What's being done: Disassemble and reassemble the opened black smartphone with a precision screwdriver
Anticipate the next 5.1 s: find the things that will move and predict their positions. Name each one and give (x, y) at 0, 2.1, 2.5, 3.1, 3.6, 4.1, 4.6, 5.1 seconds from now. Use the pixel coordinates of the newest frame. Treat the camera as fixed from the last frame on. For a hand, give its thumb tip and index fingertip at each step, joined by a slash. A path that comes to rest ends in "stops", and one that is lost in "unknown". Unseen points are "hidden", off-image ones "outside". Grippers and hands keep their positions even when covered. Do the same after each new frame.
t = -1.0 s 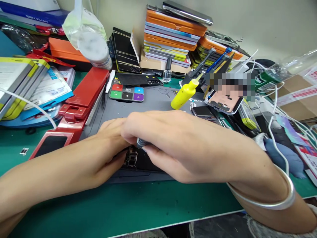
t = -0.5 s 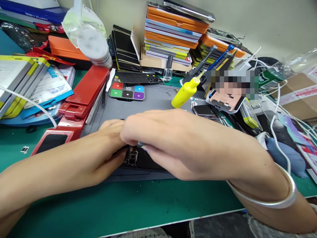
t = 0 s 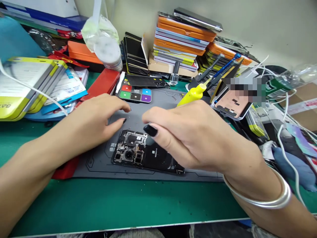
grey precision screwdriver: hidden (155, 130) (159, 128) (164, 93) (155, 101) (139, 121) (130, 116) (135, 124)
right hand: (147, 129)/(144, 131) (149, 133)/(145, 133) (152, 130)/(151, 130) (159, 96)/(170, 89) (154, 105)/(153, 100) (140, 124)/(120, 119) (137, 124)/(120, 121) (140, 130)/(123, 131)

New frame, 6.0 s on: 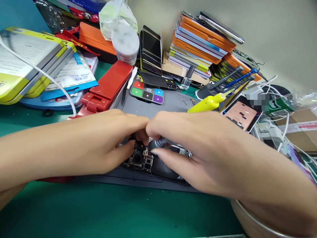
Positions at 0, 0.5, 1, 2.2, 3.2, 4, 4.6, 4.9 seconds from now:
opened black smartphone: (157, 163) (155, 162) (155, 162) (154, 164) (144, 167) (143, 169) (143, 167) (144, 170)
grey precision screwdriver: (159, 142) hidden hidden (167, 130) (175, 146) (162, 146) (168, 143) (190, 137)
left hand: (132, 137)/(146, 146) (129, 113)/(140, 110) (132, 116)/(141, 117) (142, 172)/(142, 146) (127, 155)/(136, 139) (125, 151)/(132, 141) (126, 153)/(130, 141) (127, 158)/(128, 144)
right hand: (154, 144)/(155, 150) (153, 132)/(151, 132) (156, 134)/(151, 132) (157, 135)/(153, 132) (160, 136)/(164, 134) (158, 151)/(150, 133) (157, 134)/(167, 130) (179, 127)/(193, 122)

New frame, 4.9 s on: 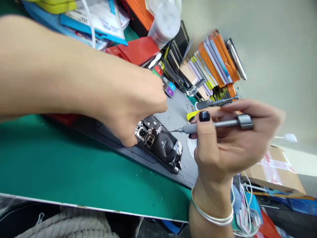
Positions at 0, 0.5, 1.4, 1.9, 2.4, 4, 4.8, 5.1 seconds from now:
opened black smartphone: (158, 143) (191, 121) (179, 140) (163, 147) (155, 148) (176, 146) (178, 142) (195, 140)
grey precision screwdriver: (215, 125) (291, 153) (201, 145) (185, 142) (192, 137) (192, 125) (201, 127) (259, 154)
left hand: (131, 132)/(138, 118) (169, 98)/(154, 106) (138, 133)/(160, 121) (112, 141)/(148, 126) (114, 140)/(141, 129) (147, 146)/(147, 133) (143, 141)/(156, 123) (159, 138)/(155, 109)
right hand: (206, 115)/(227, 112) outside (191, 138)/(188, 140) (178, 140)/(186, 144) (193, 124)/(194, 132) (183, 117)/(200, 120) (205, 117)/(215, 119) (265, 127)/(284, 127)

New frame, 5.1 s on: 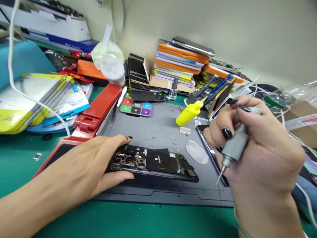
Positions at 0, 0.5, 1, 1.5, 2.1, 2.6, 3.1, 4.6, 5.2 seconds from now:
opened black smartphone: (153, 163) (156, 160) (154, 159) (155, 159) (155, 160) (153, 171) (150, 171) (144, 168) (146, 168)
grey precision screwdriver: (236, 144) (183, 163) hidden hidden hidden (204, 165) (185, 163) (155, 144) (163, 144)
left hand: (130, 172)/(126, 141) (135, 172)/(136, 147) (119, 156)/(140, 142) (115, 158)/(137, 143) (121, 157)/(145, 153) (115, 181)/(133, 160) (128, 175)/(139, 150) (132, 172)/(133, 162) (133, 172)/(138, 156)
right hand: (227, 110)/(240, 105) (185, 184)/(189, 169) (187, 172)/(187, 173) (187, 171)/(186, 172) (188, 173)/(184, 173) (192, 165)/(190, 166) (167, 170)/(176, 175) (144, 141)/(149, 141) (154, 141)/(158, 141)

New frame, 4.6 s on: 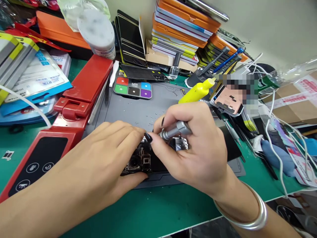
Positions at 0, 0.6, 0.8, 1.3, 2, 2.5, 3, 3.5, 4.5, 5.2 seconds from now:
opened black smartphone: (153, 156) (155, 156) (155, 156) (155, 156) (154, 156) (155, 156) (153, 157) (152, 158) (154, 156) (182, 148)
grey precision screwdriver: (171, 132) (180, 130) (179, 131) (179, 133) (180, 134) (180, 134) (169, 143) (169, 140) hidden (263, 153)
left hand: (139, 161)/(141, 152) (141, 161)/(145, 144) (139, 159)/(143, 142) (142, 162)/(145, 142) (146, 164)/(143, 146) (145, 164)/(143, 145) (144, 161)/(141, 150) (147, 168)/(141, 149) (143, 172)/(144, 149) (139, 151)/(143, 145)
right hand: (155, 128)/(166, 129) (166, 127)/(176, 127) (165, 127)/(173, 131) (163, 126)/(176, 132) (160, 125)/(174, 133) (162, 124)/(173, 132) (151, 138)/(154, 146) (170, 151)/(160, 138) unknown

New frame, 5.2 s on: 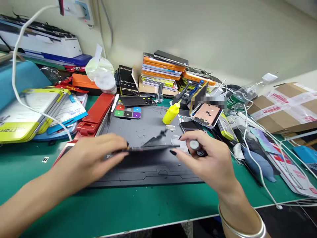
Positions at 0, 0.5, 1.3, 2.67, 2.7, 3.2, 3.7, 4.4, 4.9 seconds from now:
opened black smartphone: (151, 148) (144, 165) (142, 138) (152, 138) (150, 144) (143, 184) (144, 180) (140, 178) (138, 179)
grey precision screwdriver: (196, 147) (180, 157) (178, 137) (198, 152) (196, 161) hidden hidden (161, 185) (156, 192)
left hand: (124, 150)/(128, 148) (121, 180)/(129, 168) (110, 134)/(113, 123) (93, 143)/(104, 125) (96, 151)/(106, 129) (117, 200)/(123, 170) (119, 199)/(126, 172) (115, 198)/(124, 169) (115, 197)/(122, 169)
right hand: (176, 147)/(181, 143) (174, 153)/(172, 157) (160, 142)/(164, 149) (176, 148)/(178, 154) (177, 152)/(176, 158) (171, 179)/(164, 172) unknown

